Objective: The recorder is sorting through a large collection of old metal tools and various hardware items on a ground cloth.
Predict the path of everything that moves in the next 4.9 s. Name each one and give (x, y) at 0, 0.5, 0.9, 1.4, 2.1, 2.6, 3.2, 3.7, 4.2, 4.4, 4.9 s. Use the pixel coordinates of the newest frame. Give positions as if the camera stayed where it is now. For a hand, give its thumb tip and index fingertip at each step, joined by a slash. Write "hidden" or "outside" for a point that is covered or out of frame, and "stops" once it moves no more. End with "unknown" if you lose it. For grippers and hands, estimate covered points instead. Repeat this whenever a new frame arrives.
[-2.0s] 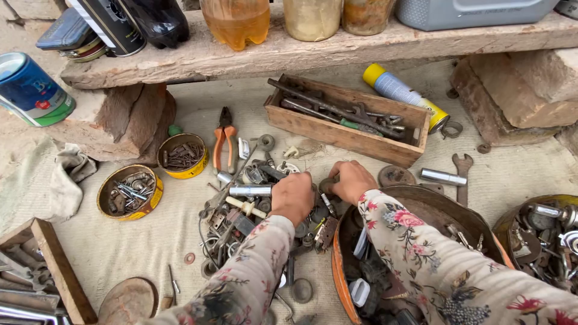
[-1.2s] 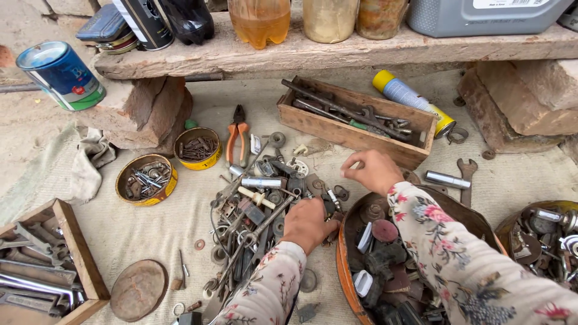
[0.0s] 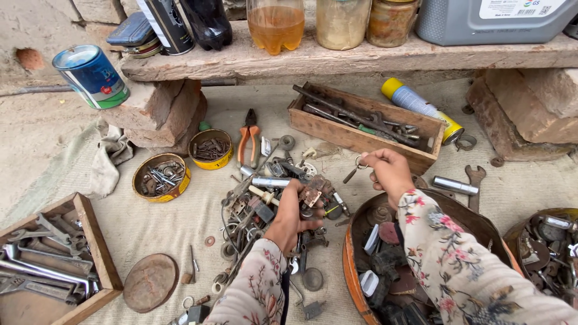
key on a ring: (355, 170) (452, 230) hidden hidden hidden hidden hidden hidden hidden hidden hidden
small rusty block-shaped part: (313, 194) (373, 218) (373, 212) (378, 225) (385, 244) stops
dark flat wrench: hidden hidden hidden hidden hidden (296, 220) (311, 214) (244, 214) (97, 250) (111, 240) (73, 244)
left hand: (300, 184)/(325, 192) (380, 225)/(365, 214) (378, 224)/(365, 203) (266, 230)/(269, 217) (257, 247)/(249, 228) (261, 244)/(258, 230) (251, 216)/(259, 225) (216, 206)/(218, 205) (104, 225)/(116, 221) (95, 234)/(103, 234) (144, 198)/(112, 199)
right hand: (363, 156)/(365, 162) (455, 209)/(452, 214) (445, 229)/(455, 229) (336, 238)/(338, 233) (277, 216)/(299, 223) (298, 217)/(294, 218) (316, 205)/(301, 222) (254, 187)/(249, 216) (75, 250)/(84, 244) (92, 246)/(102, 243) (185, 239)/(187, 239)

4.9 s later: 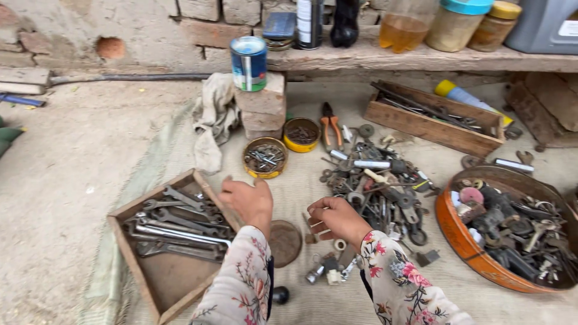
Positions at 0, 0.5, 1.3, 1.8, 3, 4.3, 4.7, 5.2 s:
long wooden box: (433, 119) (433, 119) (433, 119) (433, 119) (433, 119) (432, 114) (435, 124) (446, 134)
round rusty lid: (284, 243) (288, 240) (227, 168) (210, 155) stops
long dark metal bar: (424, 105) (424, 105) (424, 105) (424, 105) (424, 105) (428, 101) (434, 109) (441, 117)
green-handled screwdriver: hidden hidden hidden hidden hidden (429, 114) (430, 123) (439, 133)
left hand: (257, 179)/(225, 181) (298, 261)/(291, 228) (207, 158)/(216, 165) (234, 155)/(237, 161) (394, 172)/(394, 175) (447, 113)/(437, 121) (436, 120)/(423, 132) (433, 120)/(431, 134)
right hand: (312, 212)/(308, 213) (364, 213)/(357, 216) (328, 181)/(323, 184) (343, 167)/(350, 171) (424, 193)/(416, 203) (488, 125)/(488, 130) (504, 115)/(494, 119) (516, 128)/(501, 133)

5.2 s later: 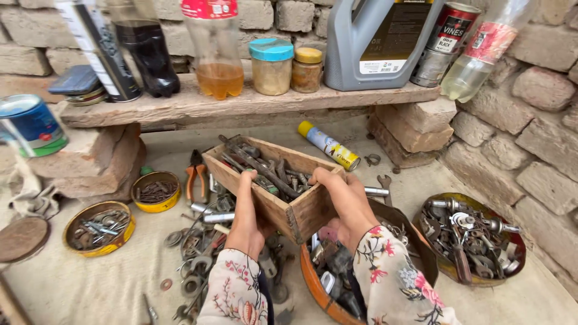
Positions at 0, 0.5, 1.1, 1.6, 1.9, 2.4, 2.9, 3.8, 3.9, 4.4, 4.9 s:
long wooden box: (273, 183) (175, 261) (101, 307) (139, 279) (160, 264) (166, 260) (152, 266) (139, 268) (148, 263) (164, 259) (173, 257)
long dark metal bar: (260, 168) (174, 228) hidden hidden hidden hidden hidden hidden hidden hidden hidden
green-handled screwdriver: (264, 183) (173, 231) hidden hidden hidden hidden hidden hidden hidden hidden hidden
left hand: (252, 172)/(272, 181) (125, 251)/(172, 235) (74, 294)/(126, 277) (128, 266)/(153, 258) (152, 246)/(147, 268) (168, 236)/(139, 271) (167, 234)/(140, 273) (154, 236)/(129, 297) (121, 255)/(138, 291) (170, 259)/(165, 269) (173, 256)/(163, 267)
right hand: (316, 174)/(322, 177) (224, 253)/(230, 242) outside/(176, 324) (243, 296)/(205, 306) (244, 282)/(199, 308) (249, 287)/outside (224, 257)/(236, 252) (185, 302)/(236, 249) (193, 293)/(239, 248) (228, 258)/(245, 250) (225, 262)/(249, 247)

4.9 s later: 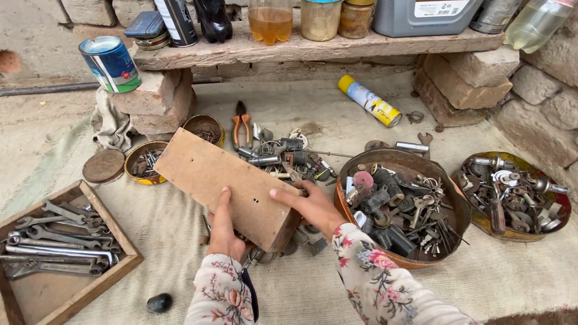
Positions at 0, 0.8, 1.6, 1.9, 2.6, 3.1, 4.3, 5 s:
long wooden box: (229, 188) (228, 202) (215, 216) (210, 213) (268, 155) (285, 138) (166, 198) (173, 216)
left hand: (229, 188)/(217, 200) (205, 198)/(220, 197) (169, 252)/(203, 223) (162, 241)/(200, 206) (211, 192)/(190, 215) (207, 196)/(193, 218) (111, 219)/(149, 197) (128, 189)/(151, 194)
right hand: (275, 194)/(293, 188) (287, 204)/(293, 190) (283, 200)/(281, 186) (278, 193)/(277, 185) (338, 162)/(323, 184) (351, 150)/(341, 157) (235, 192)/(233, 190) (180, 192)/(174, 166)

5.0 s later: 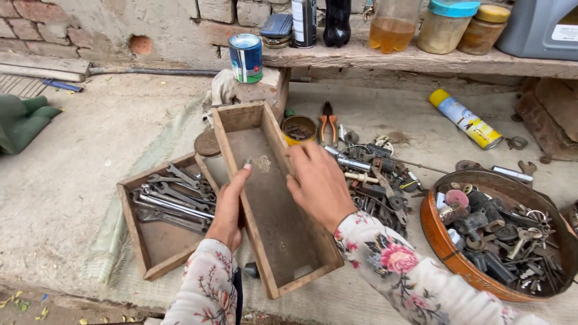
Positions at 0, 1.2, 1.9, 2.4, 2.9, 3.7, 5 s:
long wooden box: (274, 199) (390, 163) (424, 124) (409, 129) stops
chrome deep socket: (519, 174) (519, 174) (519, 174) (519, 174) (513, 174) (492, 182) hidden
left hand: (245, 167)/(252, 176) (359, 132)/(361, 138) (391, 116)/(382, 134) (383, 163)/(375, 157) (381, 164)/(381, 163) (410, 173)/(404, 159) (197, 215)/(180, 212)
right hand: (290, 178)/(288, 154) (418, 184)/(435, 174) (470, 148)/(462, 145) (455, 160)/(451, 149) (512, 193)/(522, 184) (499, 195)/(496, 188) (266, 229)/(265, 232)

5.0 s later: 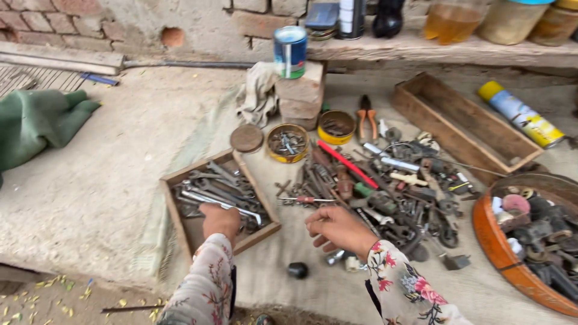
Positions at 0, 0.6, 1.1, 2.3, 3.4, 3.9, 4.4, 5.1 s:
chrome deep socket: hidden (219, 241) (197, 239) hidden hidden hidden hidden hidden
long dark metal bar: hidden (410, 225) (408, 214) (499, 117) (462, 110) (468, 110) (466, 120) (460, 124)
left hand: (233, 210)/(215, 208) (223, 230)/(193, 226) (246, 209)/(218, 195) (443, 150)/(420, 138) (450, 158)/(432, 147) (449, 161)/(431, 151) stops
right hand: (311, 226)/(308, 228) (349, 243)/(350, 237) (399, 224)/(416, 212) (559, 149)/(558, 151) (497, 138)/(494, 126) (507, 120)/(498, 112) (509, 131)/(500, 120) (479, 141)/(483, 136)

